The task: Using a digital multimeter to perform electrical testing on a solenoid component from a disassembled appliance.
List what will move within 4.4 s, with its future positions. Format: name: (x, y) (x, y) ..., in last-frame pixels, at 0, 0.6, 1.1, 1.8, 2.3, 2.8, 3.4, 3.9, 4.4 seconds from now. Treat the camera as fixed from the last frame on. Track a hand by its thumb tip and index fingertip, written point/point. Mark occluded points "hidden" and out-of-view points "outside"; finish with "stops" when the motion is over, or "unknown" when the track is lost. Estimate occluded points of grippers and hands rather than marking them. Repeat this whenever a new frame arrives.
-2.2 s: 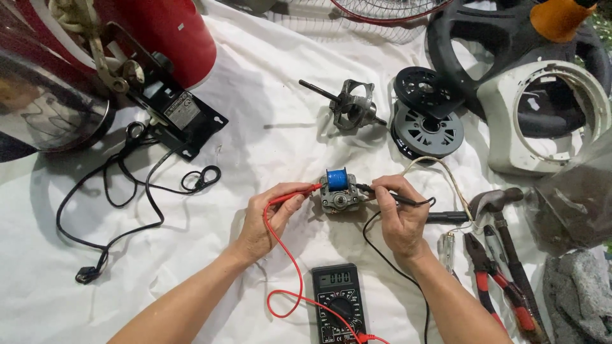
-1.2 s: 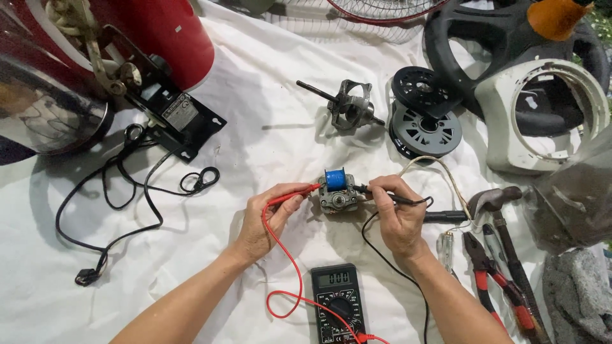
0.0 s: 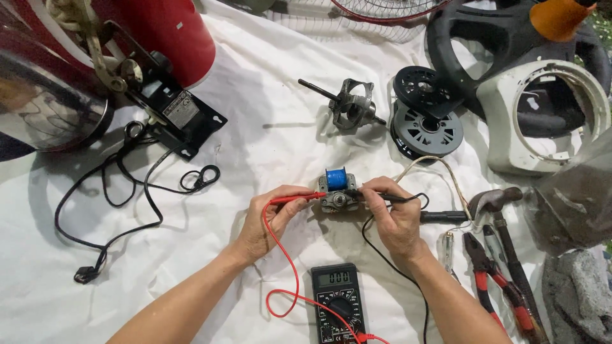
black multimeter probe: (377, 196) (389, 197) (392, 200) (381, 204) (389, 199) (389, 199) (381, 197) (387, 199) (386, 202)
left hand: (311, 196)/(317, 190) (307, 197)/(314, 194) (304, 196)/(312, 196) (312, 206)/(319, 202) (305, 198)/(312, 195) stops
right hand: (366, 189)/(361, 192) (386, 185)/(375, 193) (387, 186)/(375, 199) (376, 193)/(366, 204) (384, 186)/(372, 196) (388, 186)/(373, 194) (376, 187)/(367, 192) (384, 186)/(371, 194) (381, 190)/(370, 200)

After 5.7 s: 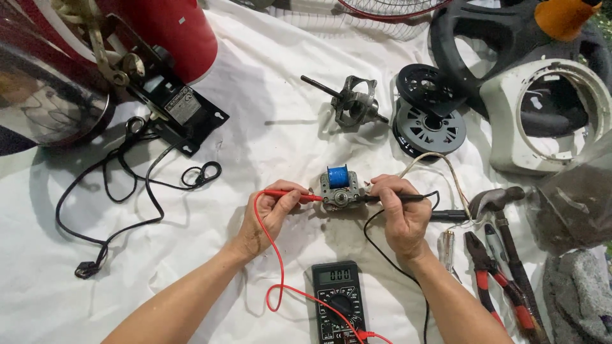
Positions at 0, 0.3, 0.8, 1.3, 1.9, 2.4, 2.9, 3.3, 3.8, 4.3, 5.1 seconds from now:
left hand: (303, 191)/(311, 192) (304, 193)/(311, 194) (307, 196)/(314, 195) (304, 194)/(311, 194) (306, 192)/(313, 188) (307, 191)/(314, 187) (302, 187)/(308, 181) (303, 186)/(310, 179) (304, 187)/(311, 179) (305, 187)/(310, 179) (308, 190)/(315, 184)
right hand: (385, 186)/(374, 197) (385, 186)/(374, 196) (378, 189)/(367, 201) (392, 181)/(378, 189) (381, 180)/(373, 186) (377, 180)/(372, 184) (376, 181)/(371, 184) (379, 182)/(372, 187) (386, 179)/(378, 184) (377, 181)/(370, 188) (379, 185)/(373, 190)

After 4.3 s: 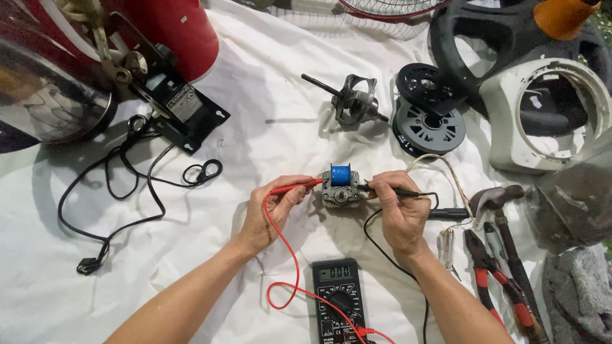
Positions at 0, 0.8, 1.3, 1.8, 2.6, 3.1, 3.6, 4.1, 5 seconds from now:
left hand: (306, 185)/(311, 177) (308, 187)/(315, 182) (311, 191)/(319, 187) (308, 186)/(314, 179) (302, 186)/(309, 185) (293, 180)/(301, 188) (309, 190)/(313, 193) (297, 182)/(303, 181) (307, 187)/(313, 181)
right hand: (377, 178)/(370, 186) (379, 182)/(373, 187) (371, 183)/(367, 187) (375, 178)/(372, 180) (388, 179)/(377, 191) (388, 184)/(375, 198) (384, 182)/(374, 197) (392, 179)/(382, 192) (383, 177)/(371, 183)

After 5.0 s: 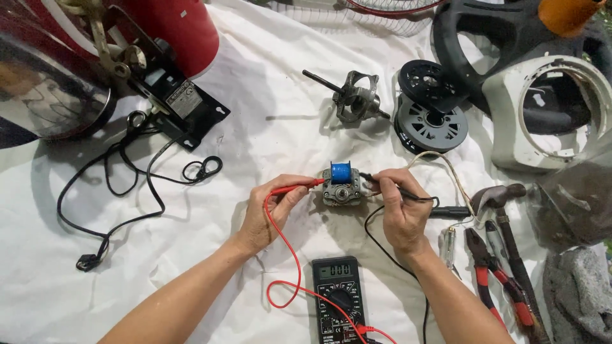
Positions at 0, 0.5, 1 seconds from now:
left hand: (307, 185)/(313, 179) (310, 186)/(317, 179) (314, 201)/(319, 189)

